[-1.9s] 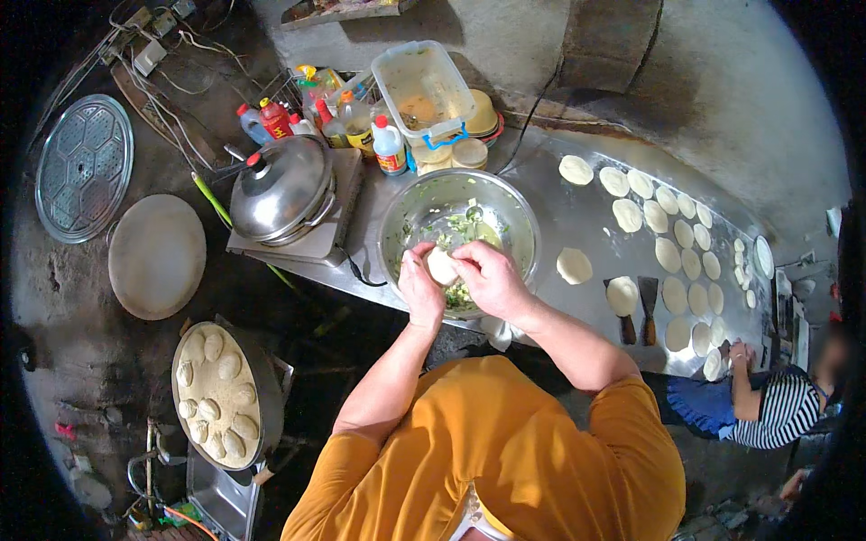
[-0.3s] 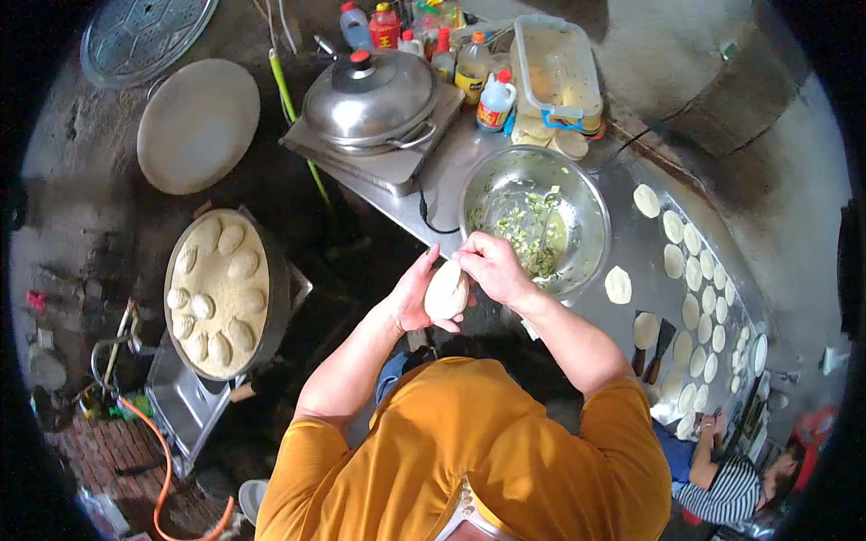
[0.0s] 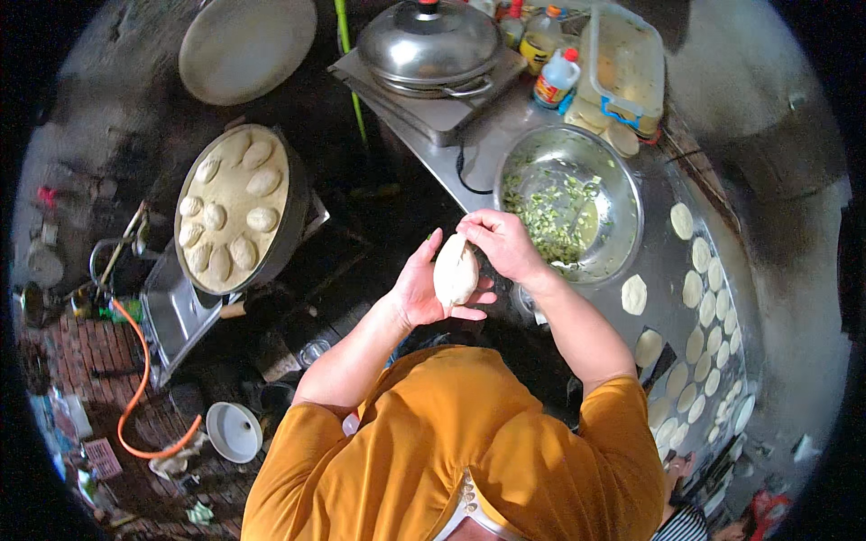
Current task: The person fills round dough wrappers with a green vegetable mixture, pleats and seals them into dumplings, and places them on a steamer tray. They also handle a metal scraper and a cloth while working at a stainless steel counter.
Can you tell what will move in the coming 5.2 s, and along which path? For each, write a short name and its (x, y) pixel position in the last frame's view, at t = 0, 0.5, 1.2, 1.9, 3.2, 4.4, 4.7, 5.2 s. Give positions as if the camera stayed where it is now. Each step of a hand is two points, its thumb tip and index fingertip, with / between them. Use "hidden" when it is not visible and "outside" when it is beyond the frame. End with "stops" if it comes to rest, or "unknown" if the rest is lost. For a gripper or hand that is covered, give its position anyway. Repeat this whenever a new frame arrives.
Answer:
pleated white dumpling: (455, 272) (329, 239) (242, 201) (235, 207) stops
round dough wrapper / dumpling: (648, 349) (648, 349) (648, 349) (648, 349) (648, 349) (648, 349) (648, 349) (647, 329)
wide metal scraper with light wooden handle: hidden hidden hidden hidden (662, 362) (650, 340) (615, 341) (621, 345)
left hand: (437, 231)/(483, 260) (291, 238)/(337, 216) (196, 310)/(211, 288) (202, 287)/(218, 265) (601, 218)/(607, 182) (626, 274)/(630, 255) (608, 315)/(614, 299) (627, 324)/(626, 325)
right hand: (464, 224)/(459, 230) (330, 266)/(336, 213) (235, 214)/(256, 193) (240, 217)/(237, 189) (642, 380)/(644, 382) (623, 365)/(620, 358) (591, 366)/(595, 361) (621, 360)/(625, 354)

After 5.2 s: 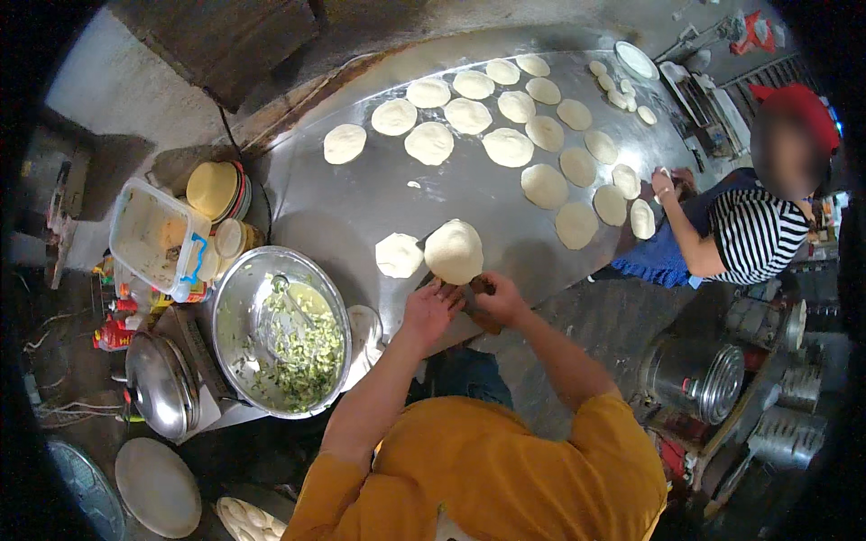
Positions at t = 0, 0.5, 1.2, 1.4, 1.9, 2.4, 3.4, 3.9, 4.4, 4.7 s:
round dough wrapper / dumpling: (453, 252) (439, 277) (300, 454) (294, 488) (299, 505) (299, 446) (297, 401) (286, 379) (268, 424) (280, 409)
narrow metal scraper with dark handle: (476, 283) (473, 239) (463, 252) stops
metal spoon: hidden hidden (264, 323) (272, 305) stops
handful of green vegetable filling: hidden hidden hidden hidden hidden hidden (287, 358) (274, 384) (267, 420) (277, 407)
left hand: (434, 284)/(442, 275) (412, 277)/(418, 252) (300, 460)/(291, 431) (298, 498)/(286, 464) (305, 511)/(296, 485) (299, 450)/(294, 426) (295, 408)/(288, 386) (292, 395)/(277, 364) (276, 441)/(261, 405) (287, 426)/(274, 392)
right hand: (479, 296)/(477, 284) (479, 271)/(484, 257) (314, 328)/(318, 326) (306, 314)/(309, 311) (284, 313)/(288, 305) (294, 341)/(297, 338) (276, 370)/(274, 360) (242, 387)/(254, 378) (323, 369)/(330, 367) (279, 365)/(279, 357)

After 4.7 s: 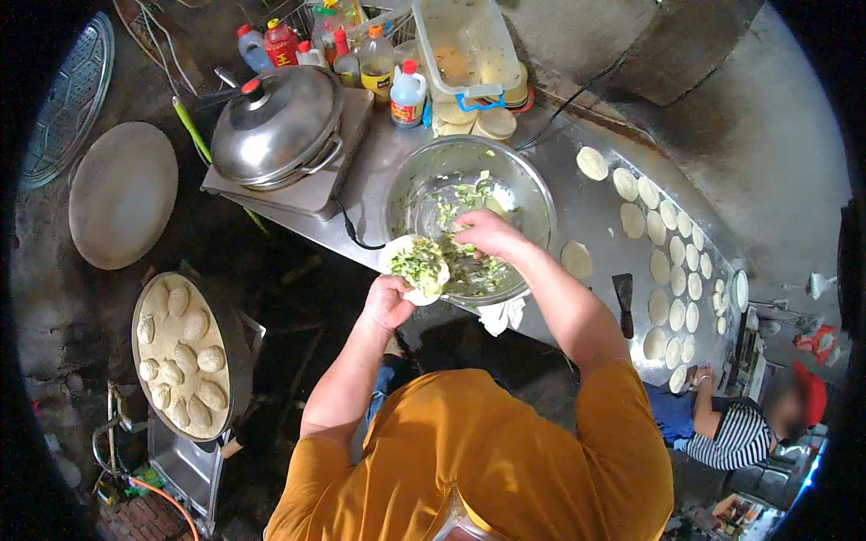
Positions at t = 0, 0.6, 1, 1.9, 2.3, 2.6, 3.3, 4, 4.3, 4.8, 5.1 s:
round dough wrapper / dumpling: (414, 268) (446, 249) (440, 242) (465, 257) (462, 257) (463, 258) (472, 259) (469, 249) (471, 256) stops
handful of green vegetable filling: (415, 264) (446, 244) (439, 239) (466, 254) (462, 256) (464, 256) (473, 256) (470, 248) (474, 256) stops
left hand: (408, 287)/(422, 250) (436, 268)/(456, 229) (421, 260)/(451, 223) (462, 258)/(474, 240) (456, 259)/(472, 239) (461, 263)/(471, 234) (466, 258)/(477, 239) (466, 246)/(470, 230) (471, 252)/(476, 236) (477, 245)/(485, 231) (471, 240)/(480, 234)
right hand: (455, 237)/(452, 232) (468, 212)/(458, 206) (473, 251)/(465, 240) (491, 248)/(490, 243) (502, 254)/(492, 241) (499, 254)/(499, 245) (505, 254)/(508, 250) (497, 248)/(497, 241) (503, 255)/(504, 247) (501, 244)/(504, 241) (509, 247)/(507, 243)

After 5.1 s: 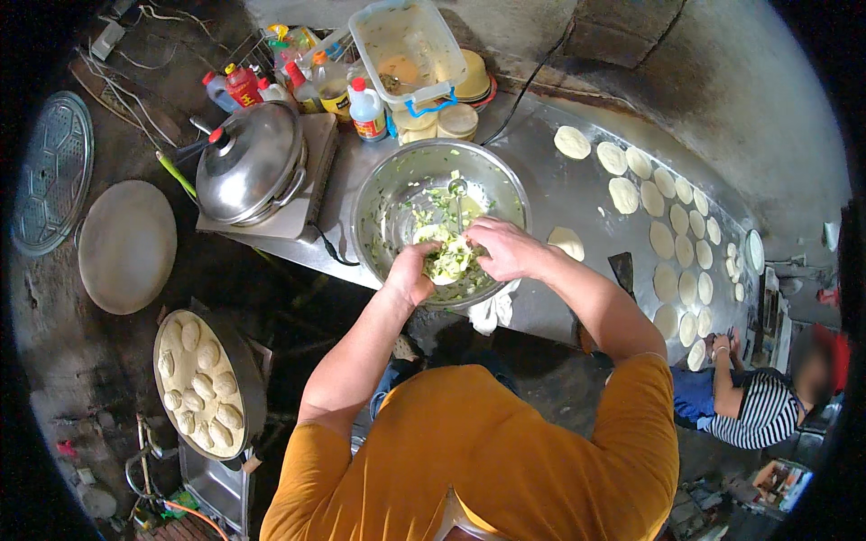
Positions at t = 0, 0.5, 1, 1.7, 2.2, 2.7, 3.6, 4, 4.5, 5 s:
left hand: (439, 244)/(450, 236) (448, 253)/(455, 242) (438, 245)/(451, 235) (457, 250)/(457, 249) (449, 246)/(455, 243) (448, 246)/(458, 245) (454, 257)/(464, 246) (439, 245)/(456, 244) (438, 232)/(457, 234) (414, 231)/(447, 218)
right hand: (474, 247)/(473, 243) (474, 255)/(478, 249) (474, 249)/(476, 248) (477, 248)/(482, 248) (474, 252)/(479, 250) (481, 256)/(483, 253) (476, 256)/(480, 254) (475, 259)/(476, 254) (469, 254)/(473, 251) (445, 257)/(446, 240)

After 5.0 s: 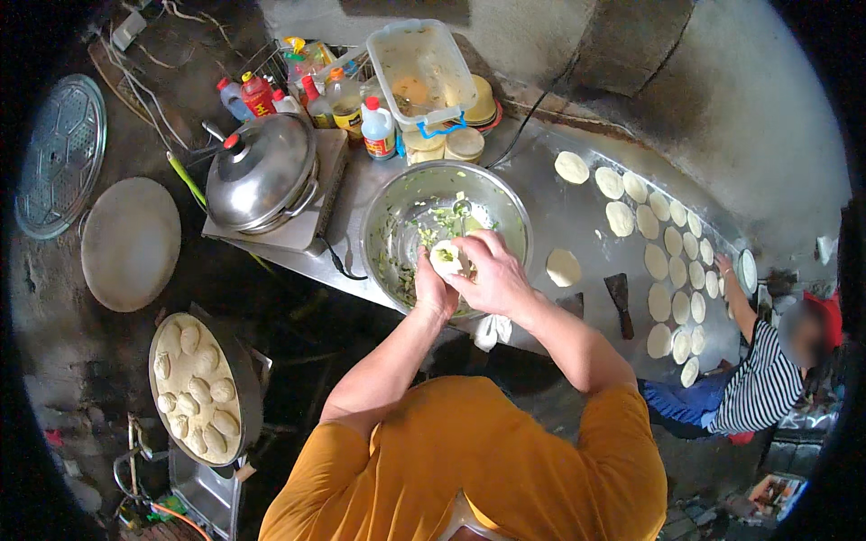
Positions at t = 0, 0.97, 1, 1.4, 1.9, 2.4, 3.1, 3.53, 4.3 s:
round dough wrapper / dumpling: (449, 258) (438, 266) (438, 266) (468, 252) (441, 258) (427, 261) (421, 259) (438, 252) (445, 256)
left hand: (422, 248)/(454, 237) (407, 251)/(439, 242) (405, 250)/(439, 241) (424, 242)/(442, 237) (411, 236)/(448, 228) (385, 245)/(418, 232) (376, 249)/(409, 239) (389, 233)/(426, 230) (404, 243)/(428, 235)
right hand: (454, 272)/(455, 256) (473, 252)/(474, 222) (469, 258)/(474, 223) (459, 259)/(467, 235) (473, 246)/(480, 222) (446, 263)/(450, 260) (441, 262)/(445, 258) (459, 252)/(461, 247) (466, 251)/(468, 250)

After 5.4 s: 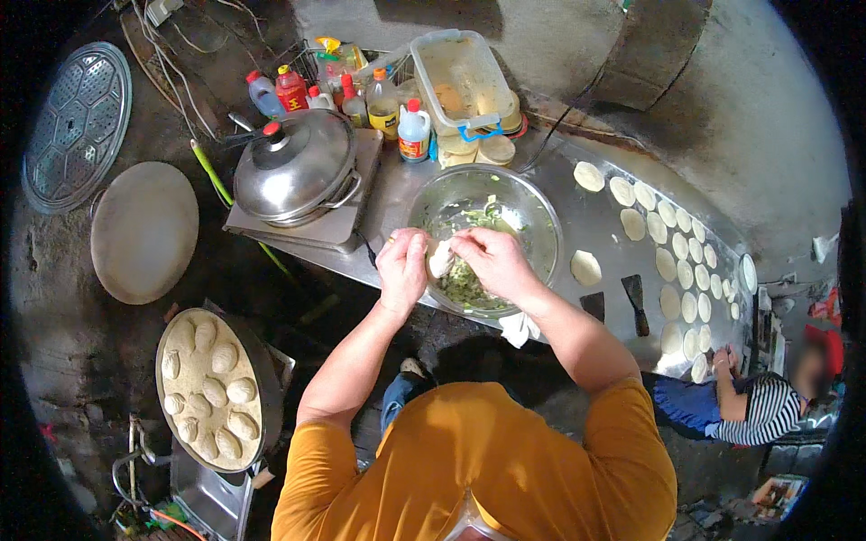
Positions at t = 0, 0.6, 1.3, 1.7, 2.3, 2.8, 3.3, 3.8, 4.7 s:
round dough wrapper / dumpling: (440, 258) (398, 328) (407, 347) (384, 352) (415, 367) (459, 319) (458, 305) (432, 303) (455, 299)
wide metal scraper with light wooden handle: (593, 307) (593, 307) (593, 307) (593, 307) (593, 307) (593, 307) (593, 307) (583, 331) (598, 270)
white cloth: (520, 329) (520, 329) (520, 329) (520, 329) (538, 322) (547, 314) (536, 314) (520, 315) (520, 315)
left hand: (417, 234)/(426, 238) (377, 279)/(422, 298) (369, 315)/(418, 322) (356, 319)/(404, 324) (402, 327)/(432, 353) (438, 295)/(471, 295) (437, 281)/(471, 280) (411, 280)/(443, 278) (430, 272)/(467, 274)
right hand: (457, 242)/(458, 242) (404, 294)/(410, 298) (426, 317)/(425, 309) (402, 316)/(395, 287) (515, 338)/(520, 316) (598, 333)/(601, 330) (534, 318)/(537, 299) (581, 356)/(586, 352) (596, 295)/(596, 287)

